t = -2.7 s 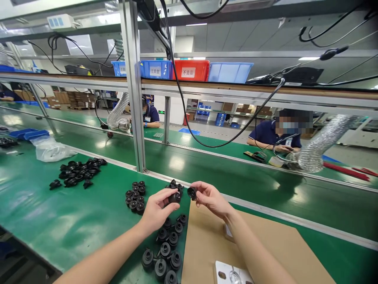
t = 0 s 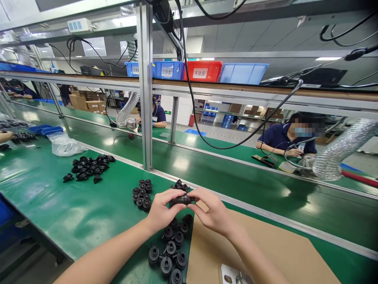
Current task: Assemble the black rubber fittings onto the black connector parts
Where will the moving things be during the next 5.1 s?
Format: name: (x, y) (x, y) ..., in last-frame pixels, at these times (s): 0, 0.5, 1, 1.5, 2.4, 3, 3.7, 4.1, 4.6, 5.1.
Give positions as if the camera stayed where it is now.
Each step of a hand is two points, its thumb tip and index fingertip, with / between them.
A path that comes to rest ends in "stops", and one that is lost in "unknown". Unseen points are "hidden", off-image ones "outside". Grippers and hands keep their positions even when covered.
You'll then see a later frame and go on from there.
black connector part: (180, 200) (184, 201) (182, 200) (183, 201) (238, 170) (248, 231) (249, 256) (250, 256) (242, 261) (239, 265)
black rubber fitting: (188, 200) (193, 202) (189, 200) (192, 201) (248, 174) (255, 229) hidden hidden (244, 254) (240, 258)
slotted metal fixture plate: (238, 278) (238, 278) (238, 278) (238, 278) (238, 278) (238, 278) outside outside (235, 277) (234, 275)
bunch of black connector parts: (171, 252) (171, 252) (171, 252) (171, 252) (178, 251) (186, 219) (180, 216) stops
left hand: (185, 204)/(187, 195) (187, 208)/(188, 196) (186, 207)/(187, 196) (184, 205)/(187, 196) outside/(187, 245) (190, 232)/(192, 213) outside/(241, 270) outside/(238, 269) (225, 271)/(229, 249) (226, 268)/(228, 249)
right hand: (191, 204)/(186, 199) (190, 204)/(187, 201) (189, 200)/(190, 204) (191, 205)/(187, 199) (260, 178)/(247, 171) (265, 230)/(256, 230) (268, 268)/(251, 255) (256, 249)/(255, 253) (253, 251)/(243, 248) (249, 256)/(240, 257)

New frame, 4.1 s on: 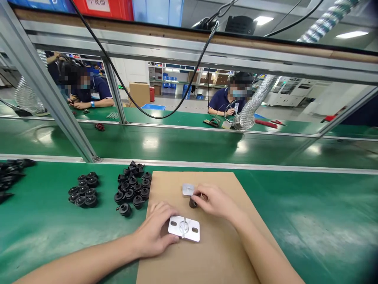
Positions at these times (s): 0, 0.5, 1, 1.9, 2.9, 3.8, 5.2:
black connector part: (193, 203) (184, 211) (183, 214) (183, 217) hidden hidden hidden
black rubber fitting: hidden (186, 205) (183, 209) (183, 214) hidden hidden hidden
small square metal block: (188, 189) (188, 189) (188, 189) (188, 189) (183, 211) (183, 213) hidden
slotted metal fixture plate: (184, 229) (183, 222) (182, 222) (182, 219) (181, 216) (179, 214) (177, 209)
left hand: (179, 238)/(181, 218) (173, 224)/(175, 206) (173, 221)/(174, 207) (171, 224)/(175, 208) (172, 217)/(176, 199) (171, 220)/(174, 194) (177, 229)/(173, 188)
right hand: (195, 197)/(195, 200) (190, 201)/(182, 202) (187, 206)/(181, 209) (192, 195)/(186, 183) (192, 214)/(176, 203) (187, 229)/(173, 203) (181, 221)/(170, 207)

